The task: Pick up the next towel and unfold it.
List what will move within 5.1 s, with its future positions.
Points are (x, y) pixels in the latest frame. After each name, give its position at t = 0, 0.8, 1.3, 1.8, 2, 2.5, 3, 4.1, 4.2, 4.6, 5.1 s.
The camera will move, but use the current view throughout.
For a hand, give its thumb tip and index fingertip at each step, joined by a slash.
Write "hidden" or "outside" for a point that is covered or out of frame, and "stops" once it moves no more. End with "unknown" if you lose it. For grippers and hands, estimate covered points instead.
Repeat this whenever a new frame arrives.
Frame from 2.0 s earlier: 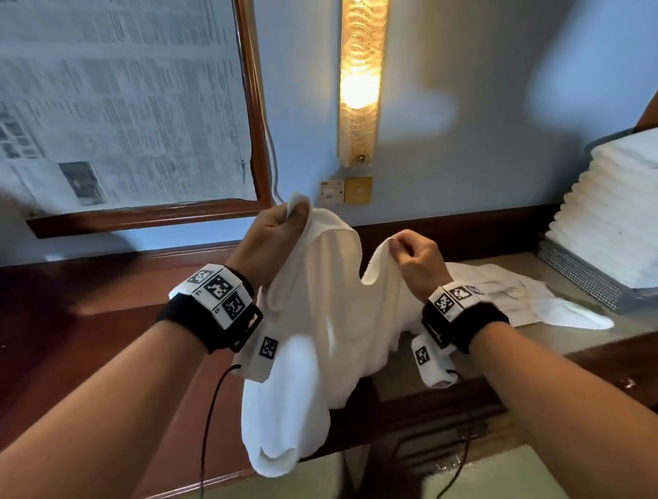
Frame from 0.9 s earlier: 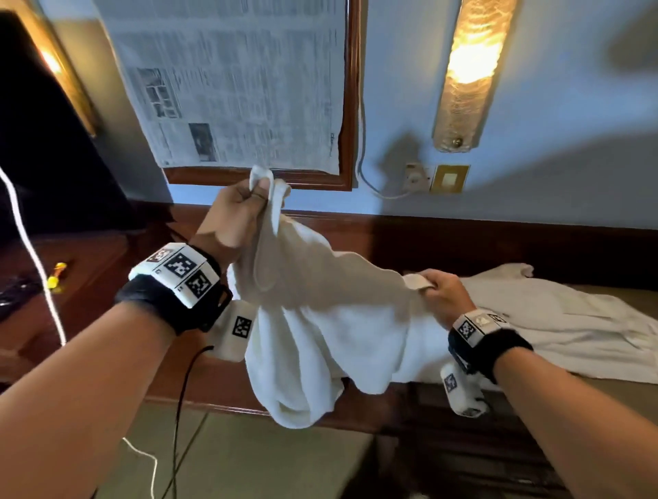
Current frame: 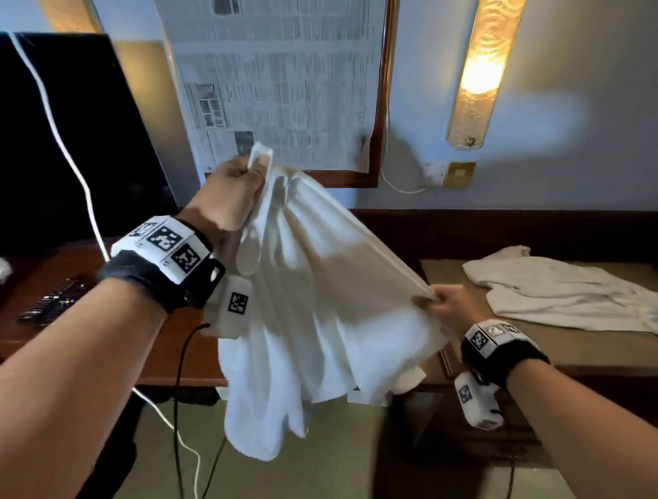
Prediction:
white hotel towel with gold lettering: (319, 309) (315, 365) (344, 365) (318, 304) (319, 296) (312, 307) (329, 326) (275, 328) (289, 320) (297, 329) (303, 328)
left hand: (268, 153)/(278, 186) (302, 218)/(304, 250) (309, 219)/(318, 228) (288, 127)/(286, 117) (292, 117)/(300, 117) (308, 130)/(324, 167) (328, 163)/(324, 186) unknown
right hand: (411, 298)/(422, 309) (386, 327)/(392, 334) (418, 180)/(397, 173) (303, 110)/(294, 94) (300, 99)/(291, 88) (327, 138)/(331, 142) (342, 163)/(352, 175) (444, 371)/(445, 374) (432, 357)/(430, 358) (312, 251)/(325, 265) (345, 344)/(356, 355)

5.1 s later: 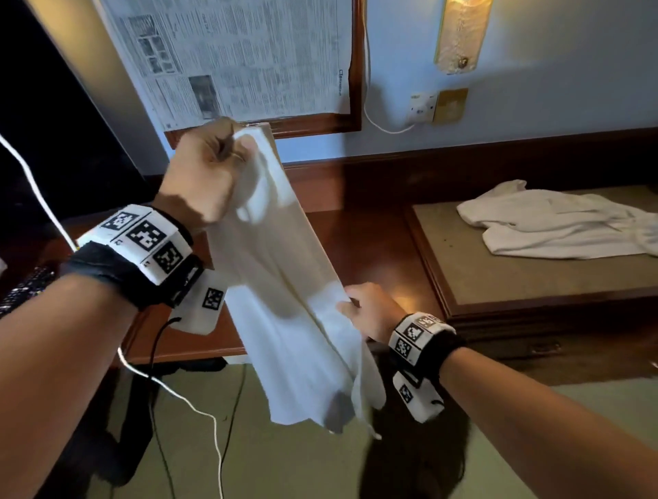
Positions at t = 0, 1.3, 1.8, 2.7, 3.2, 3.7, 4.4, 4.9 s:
white hotel towel with gold lettering: (293, 293) (318, 319) (350, 280) (370, 265) (336, 321) (362, 280) (365, 330) (329, 367)
left hand: (244, 137)/(237, 164) (290, 188)/(297, 207) (324, 204)/(326, 207) (321, 237)/(325, 237) (341, 223)/(344, 226) (279, 321)/(276, 325) (255, 299)/(248, 305) (156, 340)/(159, 340)
right hand: (341, 304)/(354, 313) (313, 171)/(301, 171) (351, 79)/(336, 76) (425, 80)/(414, 84) (365, 231)/(356, 235) (429, 139)/(430, 147) (449, 233)/(442, 232) (491, 299)/(487, 296)

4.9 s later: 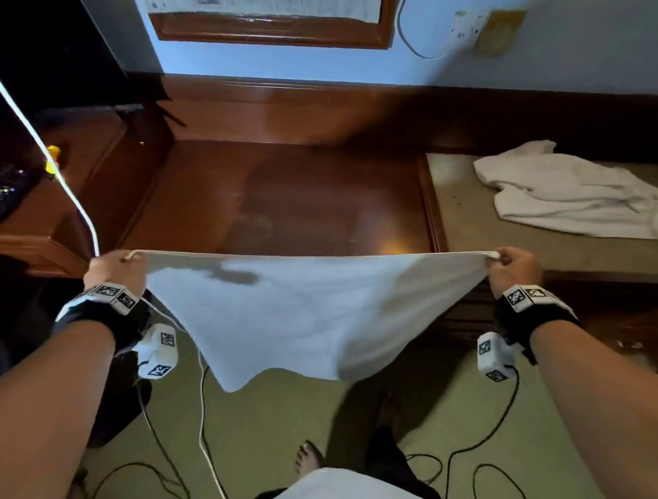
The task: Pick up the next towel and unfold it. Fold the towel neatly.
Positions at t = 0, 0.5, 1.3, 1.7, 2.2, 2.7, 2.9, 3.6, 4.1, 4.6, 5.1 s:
white hotel towel with gold lettering: (314, 309) (305, 281) (308, 183) (309, 220) (311, 208) (308, 215) (308, 207) (306, 204) (306, 209) (306, 212) (307, 196)
left hand: (134, 258)/(138, 258) (104, 220)/(122, 222) (185, 80)/(194, 84) (273, 219)/(259, 203) (271, 189)/(256, 173) (270, 207)/(260, 188) (271, 225)/(262, 203) (261, 253)/(256, 239) (237, 287)/(258, 263) (220, 276)/(221, 282) (212, 202)/(221, 202)
right hand: (494, 263)/(489, 259) (499, 244)/(496, 232) (439, 109)/(442, 100) (374, 225)/(385, 215) (373, 209)/(385, 196) (367, 209)/(375, 195) (366, 226)/(376, 211) (376, 257)/(385, 241) (395, 295)/(370, 265) (401, 283)/(395, 284) (408, 204)/(399, 206)

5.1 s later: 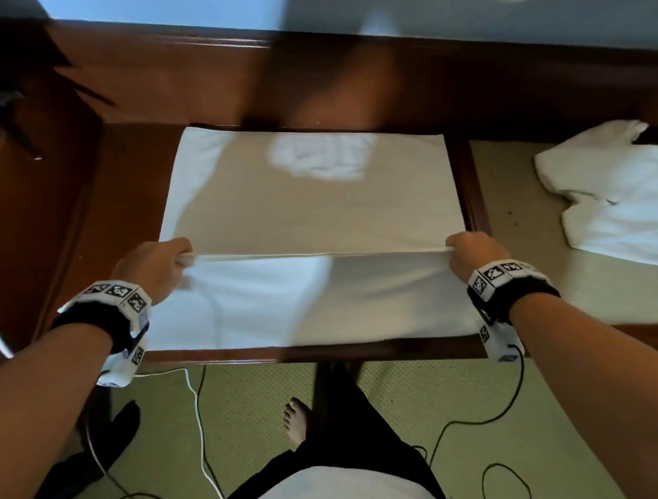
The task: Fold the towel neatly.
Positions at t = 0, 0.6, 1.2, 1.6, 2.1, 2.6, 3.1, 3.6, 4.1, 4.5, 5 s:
white hotel towel with gold lettering: (314, 239) (315, 223) (312, 234) (305, 235) (310, 233) (314, 236) (311, 241) (317, 232) (308, 277) (310, 282) (311, 275)
left hand: (170, 265)/(184, 264) (225, 246)/(221, 212) (288, 306)/(275, 272) (293, 301)/(278, 268) (277, 291)/(275, 255) (241, 230)/(231, 225) (245, 164)/(244, 140) (243, 153)/(235, 147) (212, 257)/(200, 252) (230, 359)/(234, 328) (248, 348)/(242, 325)
right hand: (464, 253)/(446, 248) (425, 231)/(426, 210) (328, 302)/(332, 268) (412, 259)/(422, 233) (363, 284)/(365, 252) (381, 235)/(382, 225) (397, 157)/(386, 140) (404, 138)/(409, 141) (429, 228)/(434, 234) (440, 334)/(435, 314) (425, 327)/(421, 298)

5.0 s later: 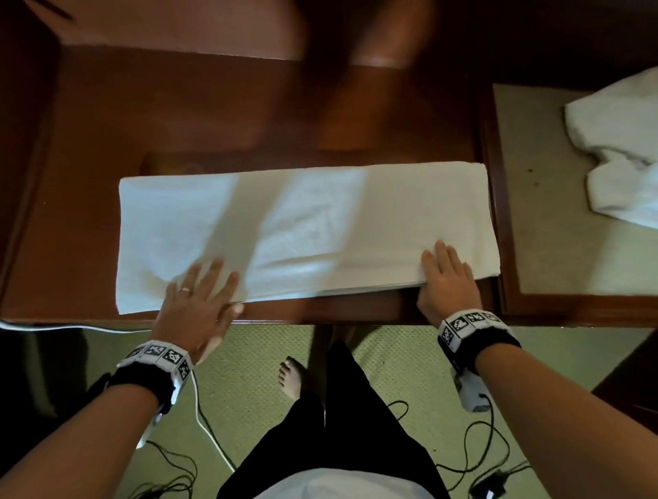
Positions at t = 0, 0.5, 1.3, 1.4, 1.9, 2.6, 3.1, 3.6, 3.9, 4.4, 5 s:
white hotel towel with gold lettering: (306, 233) (310, 236) (295, 240) (284, 239) (268, 243) (398, 182) (373, 203) (391, 203) (393, 212) (394, 215) (397, 219)
left hand: (235, 309)/(229, 285) (232, 271)/(226, 238) (284, 254)/(263, 219) (275, 254)/(254, 218) (260, 253)/(235, 222) (335, 237)/(324, 220) (275, 256)/(299, 217) (319, 254)/(336, 234) (323, 268)/(330, 257) (364, 273)/(347, 256) (385, 199)/(383, 159)
right hand: (428, 293)/(425, 262) (343, 292)/(338, 260) (452, 240)/(468, 220) (466, 243)/(474, 225) (435, 244)/(442, 244) (511, 91)/(530, 81) (342, 297)/(346, 269) (411, 295)/(412, 271) (422, 312)/(423, 291) (421, 298)/(432, 291) (422, 208)/(435, 184)

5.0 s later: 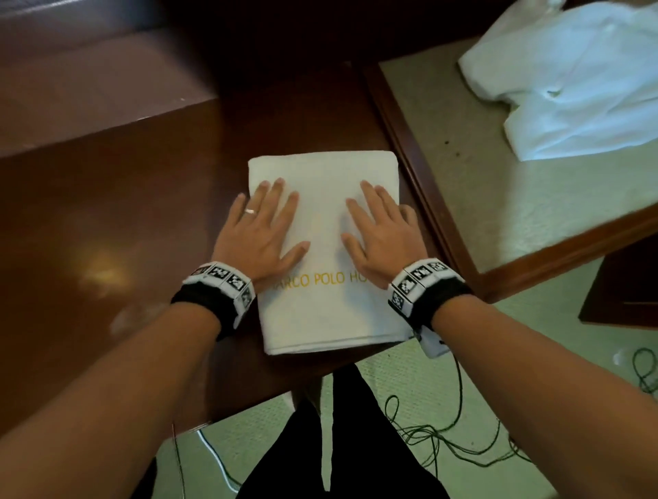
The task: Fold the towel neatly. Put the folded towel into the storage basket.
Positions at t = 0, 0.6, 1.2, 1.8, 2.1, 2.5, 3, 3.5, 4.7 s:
white hotel towel with gold lettering: (329, 250) (332, 248) (357, 259) outside outside outside outside hidden outside
left hand: (304, 242)/(288, 196) (299, 272)/(264, 268) (329, 271)/(299, 254) outside outside outside outside unknown
right hand: (347, 236)/(352, 202) (380, 267)/(401, 262) (400, 268)/(419, 266) outside outside outside outside unknown

